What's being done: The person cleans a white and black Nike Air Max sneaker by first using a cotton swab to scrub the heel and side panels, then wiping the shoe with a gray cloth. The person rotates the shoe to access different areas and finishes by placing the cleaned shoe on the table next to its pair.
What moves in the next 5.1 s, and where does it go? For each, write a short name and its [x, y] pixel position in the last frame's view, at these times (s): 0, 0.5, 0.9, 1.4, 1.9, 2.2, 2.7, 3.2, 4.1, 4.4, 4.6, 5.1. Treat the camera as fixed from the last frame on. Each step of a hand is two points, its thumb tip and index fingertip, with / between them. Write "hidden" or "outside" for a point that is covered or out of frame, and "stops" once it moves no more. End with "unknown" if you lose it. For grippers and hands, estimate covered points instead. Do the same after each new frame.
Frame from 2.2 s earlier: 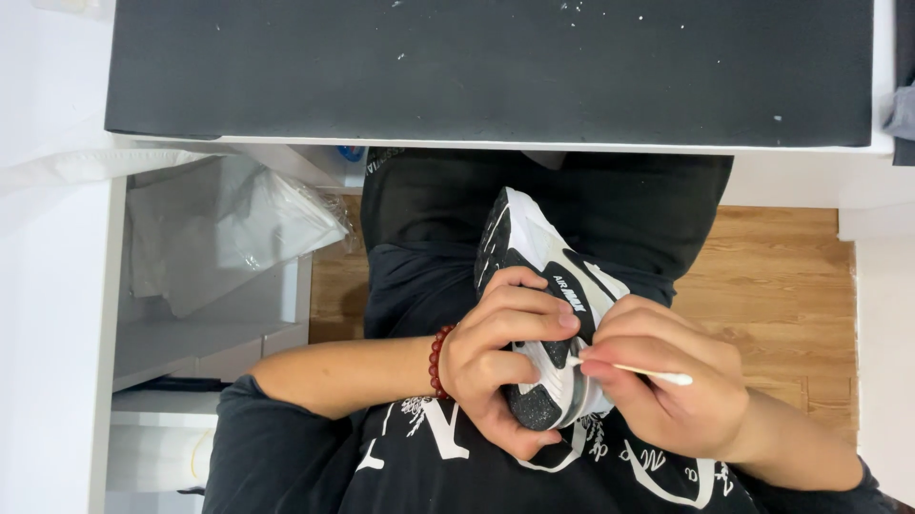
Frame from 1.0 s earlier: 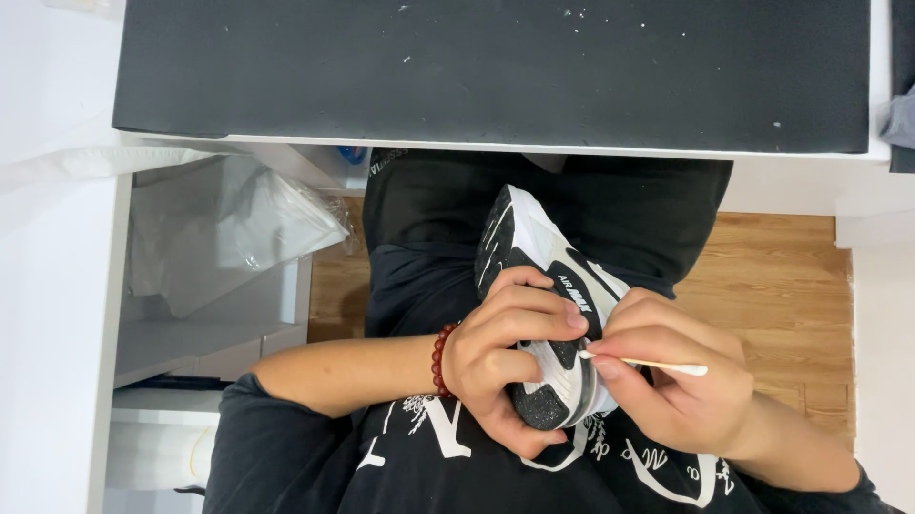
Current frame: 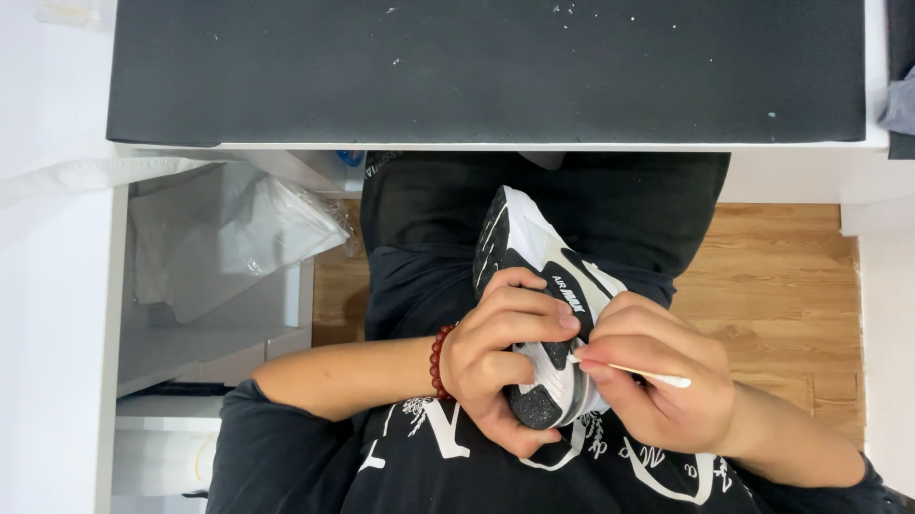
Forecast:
cotton swab: [629, 371] [630, 394] [634, 399] [629, 377] [630, 402] [628, 394] [630, 405] [625, 390] [634, 352] [635, 339] [635, 359] [597, 365]
left hand: [559, 434]/[529, 366] [560, 432]/[529, 363] [559, 431]/[531, 360] [560, 425]/[529, 357] [559, 428]/[528, 358] [561, 425]/[527, 355] [561, 420]/[524, 352] stops
right hand: [587, 355]/[590, 346] [581, 371]/[585, 360] [582, 384]/[583, 372] [584, 362]/[587, 350] [579, 368]/[581, 357] [578, 363]/[584, 352] [576, 372]/[581, 364] [570, 376]/[574, 364] [592, 358]/[591, 348] [595, 346]/[594, 347] [591, 349]/[590, 345] [587, 368]/[590, 350]

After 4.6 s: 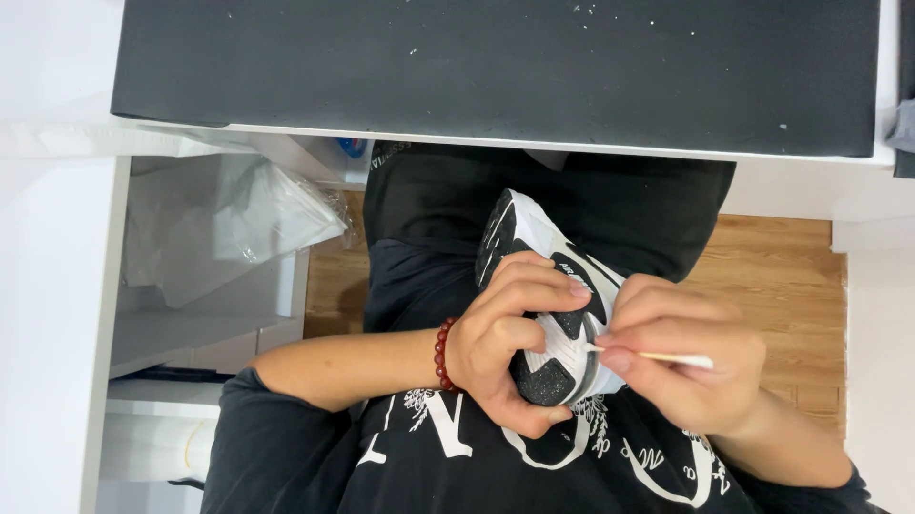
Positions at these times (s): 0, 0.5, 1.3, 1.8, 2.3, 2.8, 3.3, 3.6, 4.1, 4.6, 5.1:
cotton swab: [649, 356] [611, 361] [599, 366] [596, 376] [594, 351] [591, 364] [627, 340] [629, 350] [628, 342] [633, 347] [592, 347]
right hand: [604, 345]/[604, 341] [600, 363]/[605, 346] [598, 375]/[601, 370] [605, 371]/[604, 366] [599, 351]/[603, 341] [598, 366]/[600, 364] [594, 339]/[600, 334] [602, 348]/[601, 343] [593, 341]/[599, 336] [603, 337]/[608, 332] [595, 364]/[594, 359]

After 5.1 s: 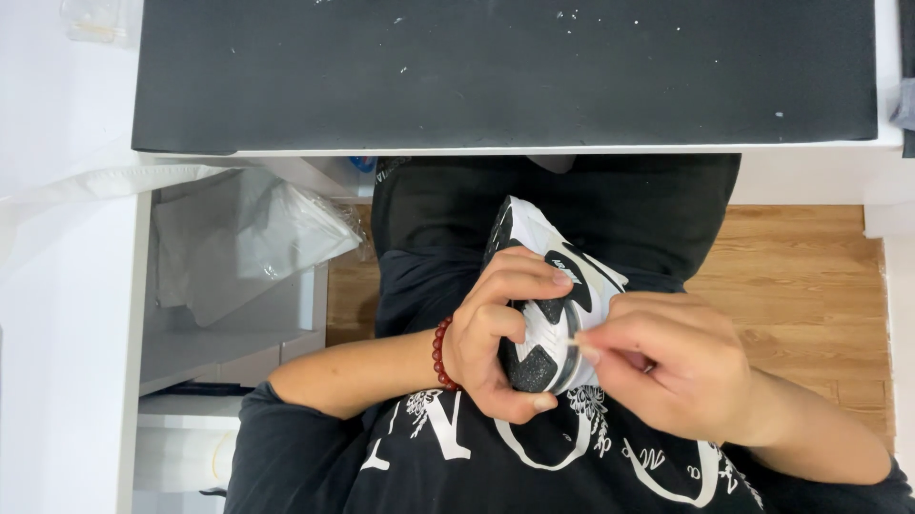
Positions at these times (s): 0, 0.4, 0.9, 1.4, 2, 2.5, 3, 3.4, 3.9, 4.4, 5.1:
white and black Air Max sneaker: [553, 297] [552, 289] [553, 281] [556, 262] [557, 261] [554, 241] [611, 234] [611, 236] [608, 235] [603, 237] [613, 232]
cotton swab: [582, 343] [576, 330] [572, 289] [568, 270] [566, 271] [567, 242] [619, 250] [612, 263] [599, 273] [606, 258] [620, 257]
left hand: [553, 397]/[521, 328] [547, 367]/[531, 289] [539, 331]/[558, 246] [525, 283]/[552, 214] [528, 278]/[547, 217] [524, 278]/[556, 182] [556, 254]/[587, 130] [557, 243]/[586, 132] [559, 236]/[587, 140] [557, 237]/[580, 138] [563, 246]/[577, 138]
right hand: [586, 360]/[583, 355] [587, 319]/[586, 314] [580, 297]/[580, 290] [575, 269]/[578, 266] [575, 265]/[579, 264] [574, 243]/[578, 244] [631, 249]/[643, 255] [625, 246]/[638, 252] [603, 270]/[625, 279] [624, 244]/[634, 254] [622, 258]/[639, 260]

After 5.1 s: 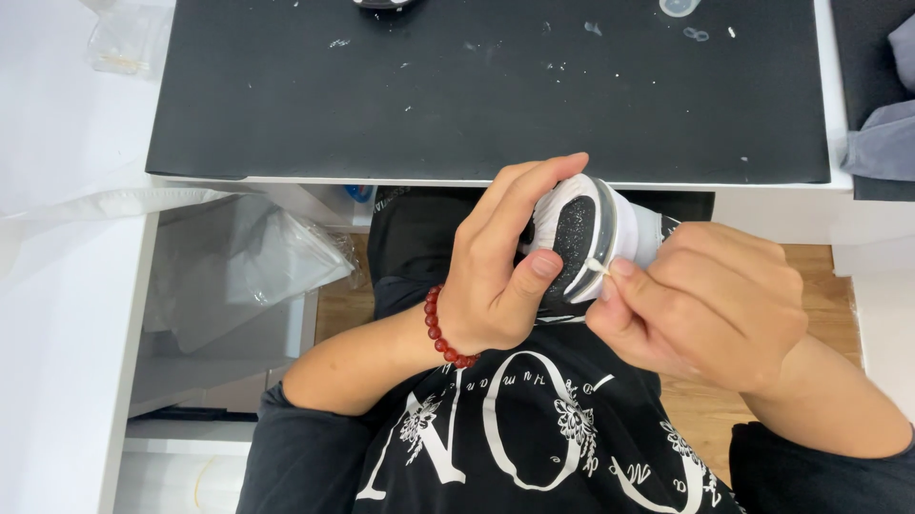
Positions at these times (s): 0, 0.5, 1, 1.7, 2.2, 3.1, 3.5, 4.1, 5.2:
white and black Air Max sneaker: [598, 246] [592, 242] [589, 243] [587, 268] [585, 289] [589, 316] [585, 325] [583, 243] [591, 229]
cotton swab: [605, 270] [576, 290] [588, 272] [670, 282] [672, 280] [677, 292] [677, 330] [786, 65] [758, 89]
left hand: [553, 256]/[564, 165] [547, 244]/[558, 162] [539, 262]/[551, 164] [589, 362]/[559, 193] [594, 384]/[571, 221] [585, 444]/[574, 294] [590, 465]/[589, 320] [491, 283]/[506, 119] [514, 212]/[565, 96]
right hand: [607, 271]/[621, 272] [570, 290]/[590, 287] [591, 271]/[603, 272] [615, 267]/[633, 268] [622, 273]/[638, 274] [639, 292]/[642, 298] [630, 326]/[641, 330] [782, 74]/[769, 87] unknown

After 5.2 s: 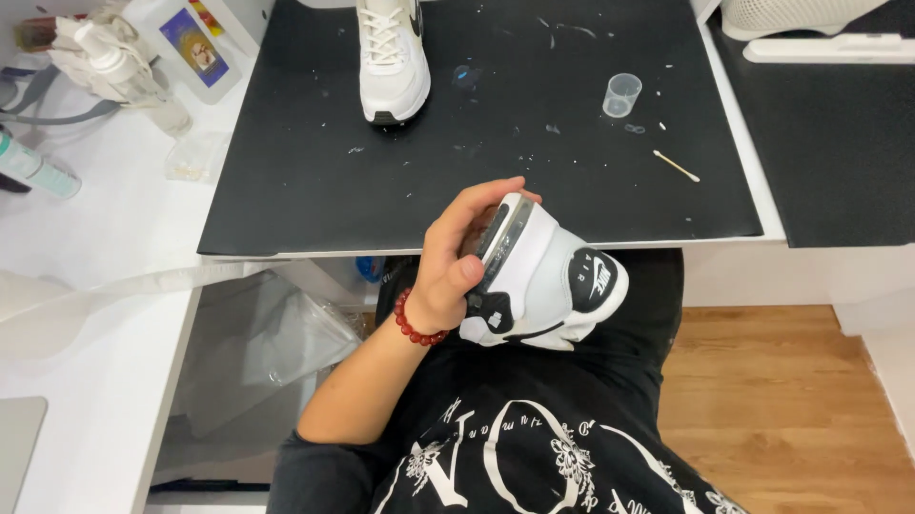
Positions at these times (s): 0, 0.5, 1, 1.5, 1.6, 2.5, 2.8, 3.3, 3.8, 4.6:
white and black Air Max sneaker: [539, 277] [541, 315] [519, 292] [519, 287] [511, 300] [437, 354] [530, 327] [529, 317] [500, 268] [483, 273]
gray cloth: hidden hidden [558, 294] [551, 286] [545, 287] [433, 322] [570, 298] [579, 327] [532, 281] [534, 269]
left hand: [473, 264]/[512, 183] [506, 296]/[548, 220] [539, 312]/[539, 223] [540, 325]/[525, 227] [554, 376]/[513, 240] [526, 415]/[432, 282] [571, 412]/[538, 272] [564, 384]/[523, 236] [536, 290]/[503, 199] [504, 282]/[471, 205]

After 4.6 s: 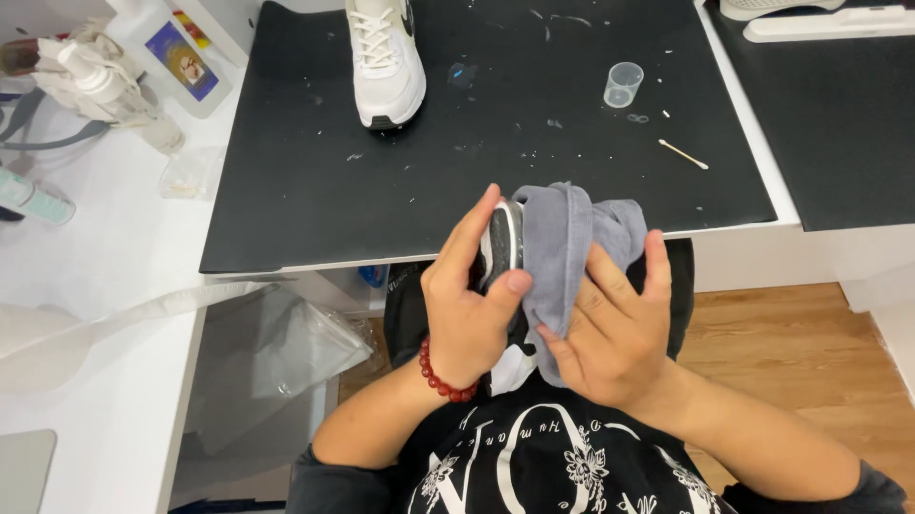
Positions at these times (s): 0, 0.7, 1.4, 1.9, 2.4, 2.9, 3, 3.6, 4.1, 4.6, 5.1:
white and black Air Max sneaker: [506, 264] [536, 334] [522, 353] [519, 360] [499, 333] [518, 351] [517, 351] [512, 354] [509, 305] [462, 297] [465, 298]
gray cloth: [569, 257] [594, 324] [581, 331] [587, 335] [569, 334] [578, 363] [574, 362] [572, 352] [559, 304] [507, 281] [506, 296]
left hand: [528, 273]/[489, 196] [580, 417]/[524, 300] [564, 446]/[519, 340] [585, 462]/[533, 347] [552, 406]/[494, 295] [556, 410]/[518, 307] [552, 413]/[517, 310] [530, 427]/[508, 315] [551, 348]/[507, 258] [451, 279]/[472, 226] [473, 316]/[469, 238]
right hand: [543, 319]/[554, 283] [581, 333]/[574, 299] [600, 345]/[586, 322] [596, 378]/[589, 349] [563, 401]/[561, 361] [571, 313]/[550, 306] [573, 316]/[554, 308] [579, 341]/[559, 318] [559, 321]/[549, 291] [496, 334]/[481, 309] [506, 305]/[503, 288]

